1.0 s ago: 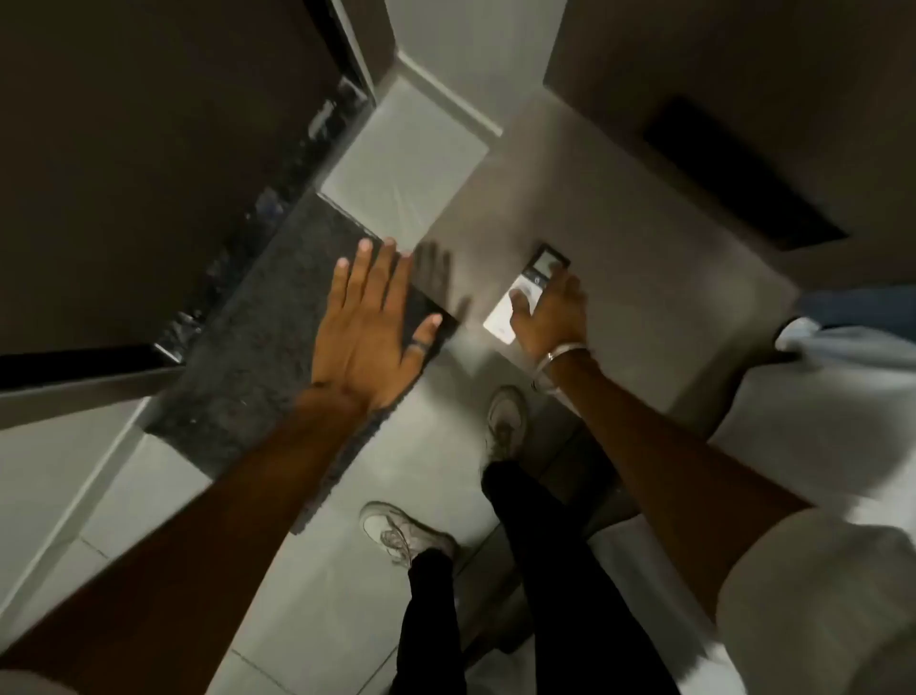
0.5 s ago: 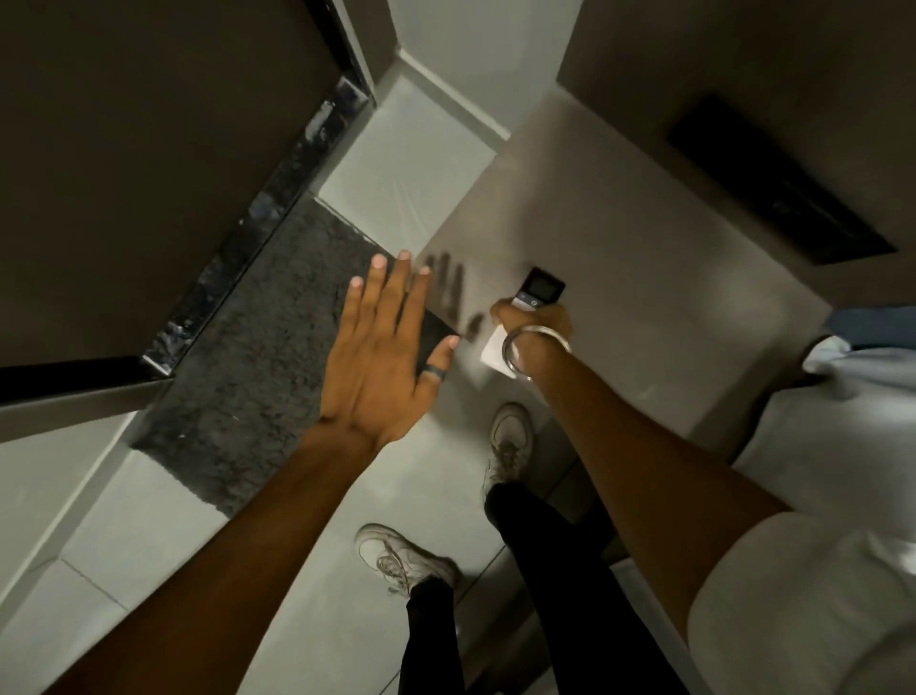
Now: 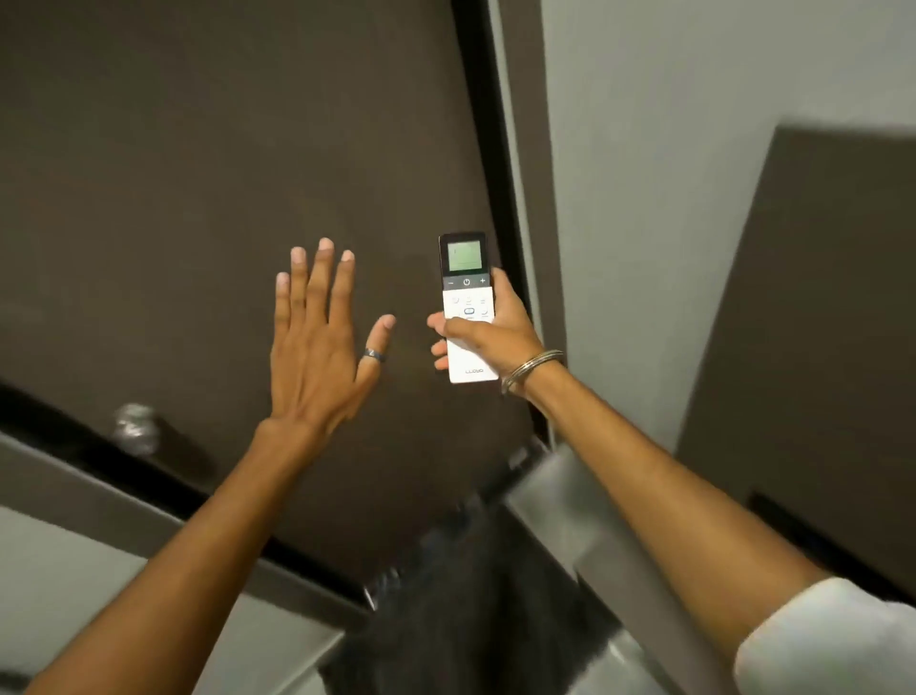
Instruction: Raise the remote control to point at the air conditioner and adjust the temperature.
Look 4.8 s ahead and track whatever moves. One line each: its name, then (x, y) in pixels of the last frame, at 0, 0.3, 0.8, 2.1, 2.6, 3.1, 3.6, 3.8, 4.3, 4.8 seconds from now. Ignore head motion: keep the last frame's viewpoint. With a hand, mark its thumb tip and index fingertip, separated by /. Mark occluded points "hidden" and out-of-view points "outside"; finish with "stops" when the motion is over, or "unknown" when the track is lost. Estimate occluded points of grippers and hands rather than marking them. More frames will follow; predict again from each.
white air conditioner remote: (468, 307) outside hidden hidden hidden hidden hidden hidden hidden hidden
right hand: (434, 330)/(459, 288) outside unknown

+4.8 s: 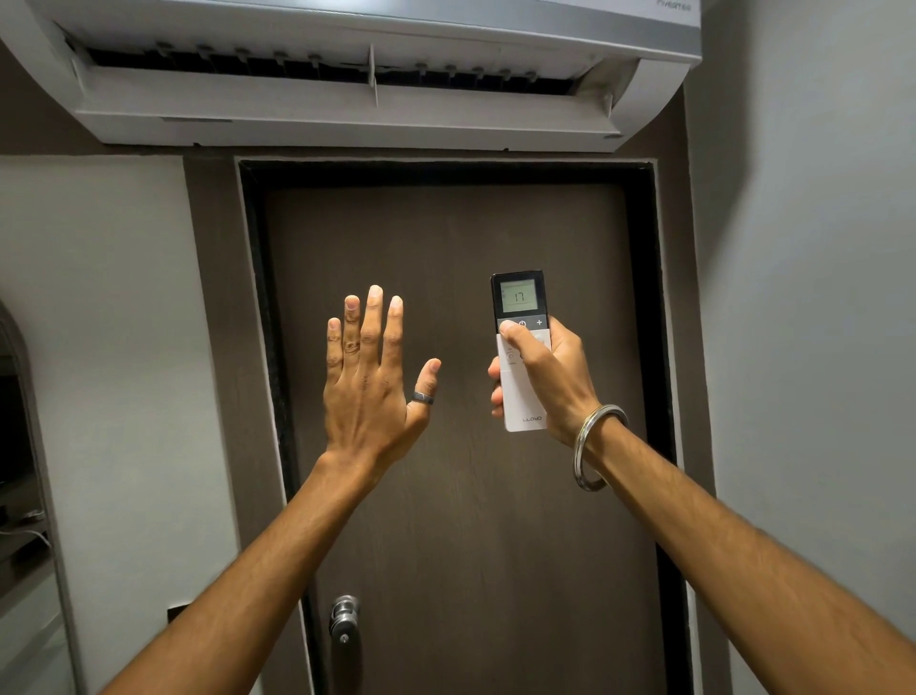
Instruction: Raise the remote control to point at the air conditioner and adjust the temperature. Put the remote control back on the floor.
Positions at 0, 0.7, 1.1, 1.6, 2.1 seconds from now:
white air conditioner remote: (522, 351) (527, 345) (526, 347) (530, 364) (658, 669)
left hand: (428, 354)/(383, 294) (430, 350)/(383, 290) (429, 350)/(382, 288) (449, 365)/(402, 302) outside/(566, 616)
right hand: (505, 324)/(508, 332) (509, 319)/(512, 328) (509, 321)/(512, 330) (488, 358)/(517, 347) (644, 677)/(677, 678)

